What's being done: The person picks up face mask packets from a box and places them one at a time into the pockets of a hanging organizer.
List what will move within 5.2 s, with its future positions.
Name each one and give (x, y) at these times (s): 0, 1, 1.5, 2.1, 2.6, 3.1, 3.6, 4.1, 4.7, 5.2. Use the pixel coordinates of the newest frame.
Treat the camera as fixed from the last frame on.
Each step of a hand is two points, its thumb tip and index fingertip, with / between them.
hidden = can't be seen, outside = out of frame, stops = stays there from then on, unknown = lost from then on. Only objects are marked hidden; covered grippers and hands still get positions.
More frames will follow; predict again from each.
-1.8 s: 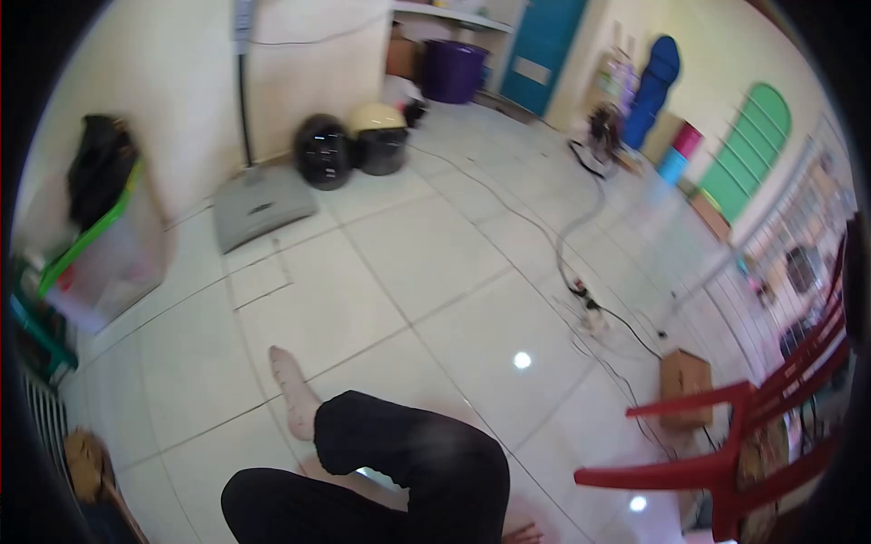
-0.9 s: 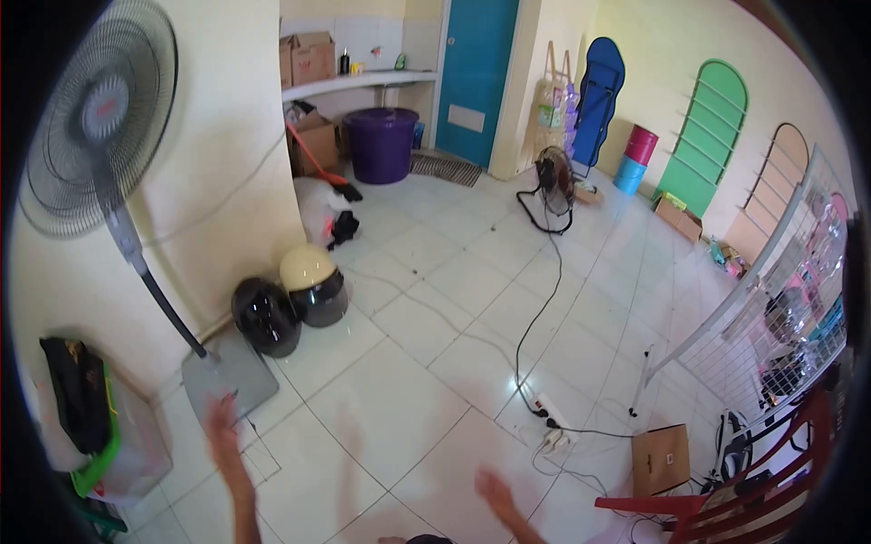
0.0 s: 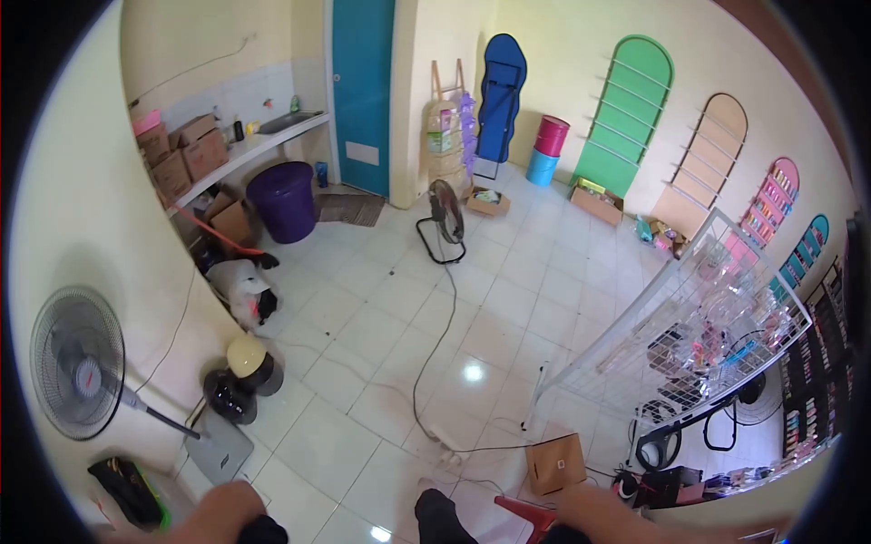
gray cloth: hidden hidden (646, 241) (646, 241) (646, 241) (646, 241) (646, 241) (628, 199) (610, 172) (576, 165)

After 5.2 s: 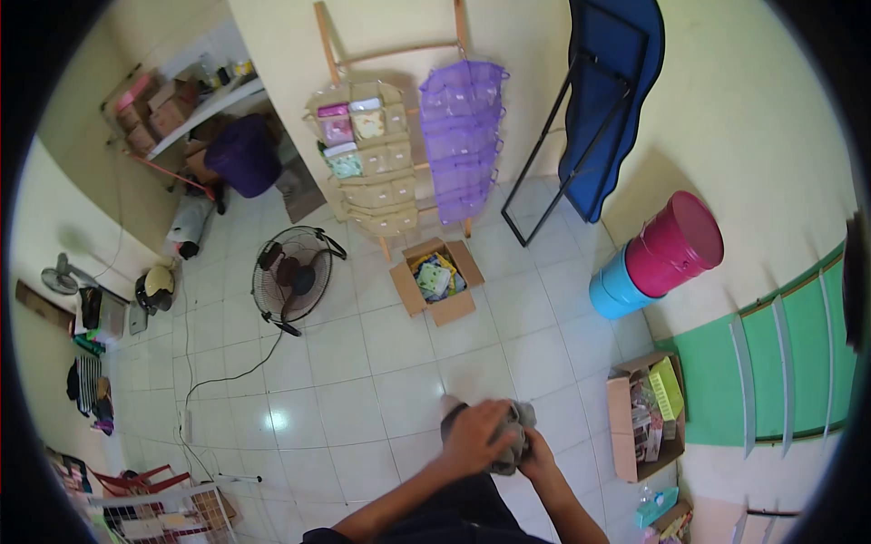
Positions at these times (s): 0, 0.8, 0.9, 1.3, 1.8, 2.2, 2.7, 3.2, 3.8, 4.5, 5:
gray cloth: (509, 435) (423, 329) (430, 321) (415, 305) (448, 319) (415, 249) (398, 221) (396, 219) (389, 231) (381, 263) (386, 236)
green avocado face mask packet: (434, 279) (434, 279) (434, 279) (440, 280) (439, 247) (415, 243) (393, 210) (381, 218) (383, 236) stops
left hand: (505, 433)/(497, 403) (396, 291)/(397, 277) (419, 283)/(422, 267) (440, 283)/(447, 268) (438, 243)/(439, 241) (404, 242)/(410, 246) (381, 215)/(391, 216) (372, 217)/(379, 213) (378, 220)/(378, 217) stops
right hand: (522, 419)/(506, 416) (429, 308)/(422, 314) (434, 304)/(429, 309) (418, 298)/(417, 298) (453, 304)/(450, 305) (408, 251)/(414, 246) (380, 236)/(388, 225) (395, 231)/(402, 222) (391, 232)/(385, 234) (394, 247)/(387, 248) (393, 243)/(388, 243)

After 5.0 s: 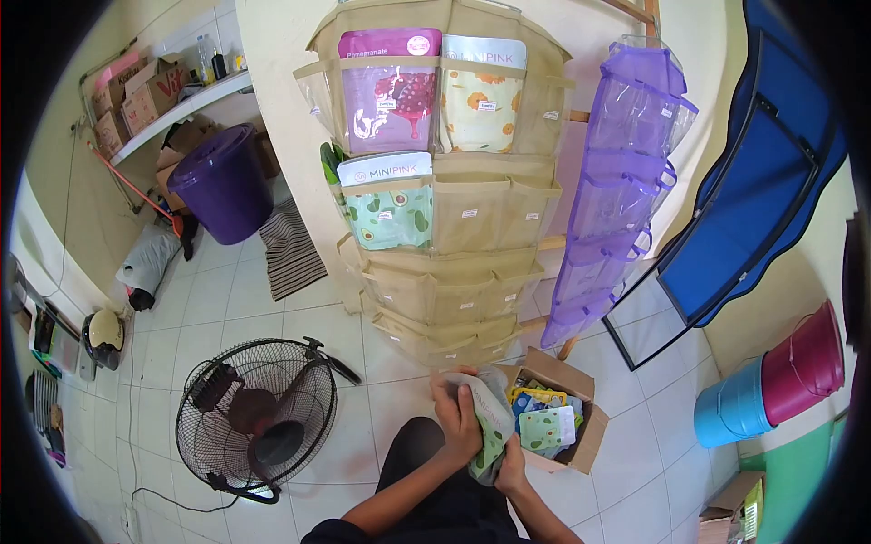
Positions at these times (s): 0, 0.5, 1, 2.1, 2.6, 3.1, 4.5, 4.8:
gray cloth: (493, 415) (449, 500) (461, 477) stops
green avocado face mask packet: (487, 422) (473, 355) (434, 152) (385, 147) (384, 168) (389, 188) (381, 199) (381, 199)
left hand: (464, 382)/(461, 376) (440, 329)/(437, 331) (378, 159)/(366, 148) (341, 160)/(328, 155) (338, 155)/(327, 155) (344, 149)/(341, 144) (441, 392)/(440, 369) (403, 402)/(399, 378)
right hand: (503, 428)/(485, 421) (448, 472)/(446, 477) (440, 184)/(445, 178) (418, 153)/(428, 144) (420, 149)/(427, 146) (424, 155)/(431, 149) (558, 433)/(565, 431) (557, 435)/(564, 433)

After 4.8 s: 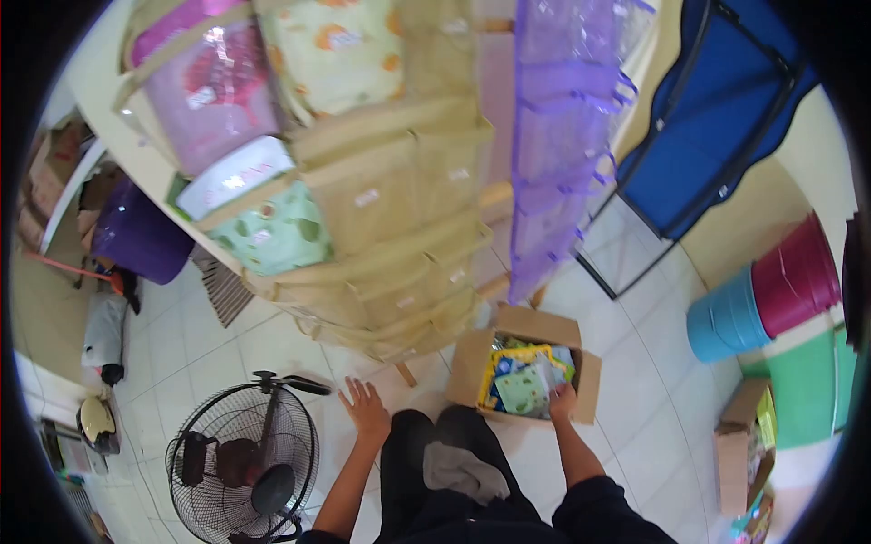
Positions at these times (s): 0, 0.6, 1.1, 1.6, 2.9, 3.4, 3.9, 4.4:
gray cloth: (464, 472) (464, 472) (464, 472) (464, 472) (460, 383) (530, 333) (448, 186) (378, 204)
green avocado face mask packet: (527, 389) (527, 390) (527, 387) (476, 365) (434, 379) (373, 165) (347, 58) (217, 125)
black metal floor fan: (241, 462) (236, 467) (215, 500) stops
left hand: (377, 407)/(364, 383) (302, 396)/(291, 380) (284, 451)/(259, 428) (453, 396)/(445, 359) (427, 405)/(434, 382) (307, 157)/(352, 162) (323, 111)/(293, 91) (211, 173)/(197, 170)
right hand: (551, 392)/(557, 388) (551, 396)/(557, 394) (551, 394)/(558, 392) (502, 344)/(502, 334) (442, 432)/(440, 407) (473, 274)/(494, 227) (393, 122)/(411, 127) (290, 152)/(305, 138)

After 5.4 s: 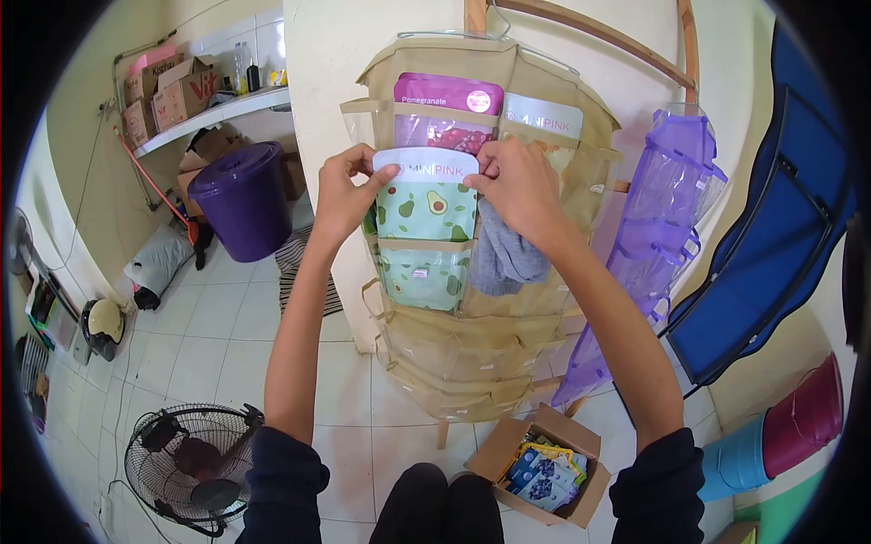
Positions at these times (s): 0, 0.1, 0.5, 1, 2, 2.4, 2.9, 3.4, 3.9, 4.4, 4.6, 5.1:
gray cloth: (508, 253) (504, 263) (501, 278) (498, 301) (464, 531) (472, 530) (382, 473) (373, 487) stops
green avocado face mask packet: (426, 205) (423, 223) (426, 244) (421, 258) (395, 247) stops
blue blueberry face mask packet: (543, 480) (543, 480) (543, 480) (543, 480) (543, 480) (539, 477) (551, 445) (560, 188) (541, 201) (529, 207) (535, 204) (519, 228)
left hand: (396, 171)/(381, 177) (392, 187)/(377, 192) (396, 197)/(389, 191) (397, 214)/(392, 207) (447, 527)/(439, 511) (454, 536)/(469, 510) (374, 480)/(369, 468) (473, 316)/(466, 306) (495, 221)/(494, 196) (491, 236)/(471, 228) (491, 238)/(474, 228) (504, 194)/(507, 166)
right hand: (470, 185)/(486, 177) (466, 195)/(481, 188) (463, 212)/(477, 203) (466, 237)/(477, 232) (543, 500)/(545, 497) (533, 497)/(550, 479) (550, 451)/(558, 442) (564, 205)/(566, 189) (540, 216)/(540, 206) (536, 224)/(539, 211) (540, 224)/(544, 212) (521, 242)/(527, 231)

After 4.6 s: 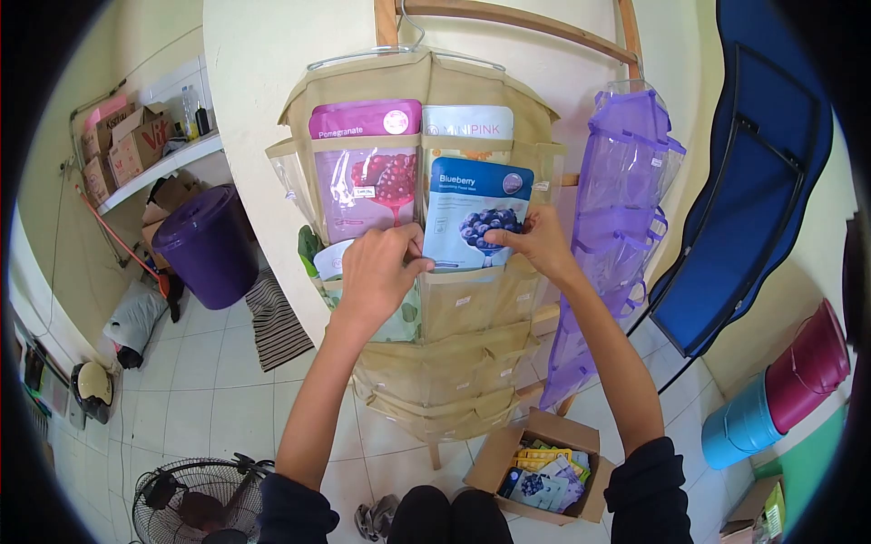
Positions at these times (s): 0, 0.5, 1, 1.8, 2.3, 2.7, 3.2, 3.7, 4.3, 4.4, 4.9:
blue blueberry face mask packet: (476, 216) (461, 245) (464, 289) (463, 299) stops
blue blueberry face mask packet: (539, 488) (539, 488) (539, 488) (539, 488) (528, 488) (542, 458) (525, 332) (476, 209) (468, 209) (471, 209) (470, 230)
left hand: (434, 261)/(415, 253) (436, 215)/(434, 184) (451, 248)/(454, 242) (430, 374)/(424, 344) (441, 465)/(435, 439) (493, 485)/(481, 465) (492, 350)/(483, 333) (436, 246)/(420, 237) (427, 244)/(408, 238) (431, 248)/(413, 241) (433, 249)/(417, 241)
right hand: (485, 236)/(489, 223) (469, 258)/(475, 245) (489, 250)/(482, 239) (571, 408)/(576, 404) (537, 493)/(548, 489) (553, 472)/(561, 462) (531, 359)/(535, 337) (491, 235)/(494, 219) (482, 232)/(486, 219) (486, 236)/(490, 223) (489, 254)/(493, 244)

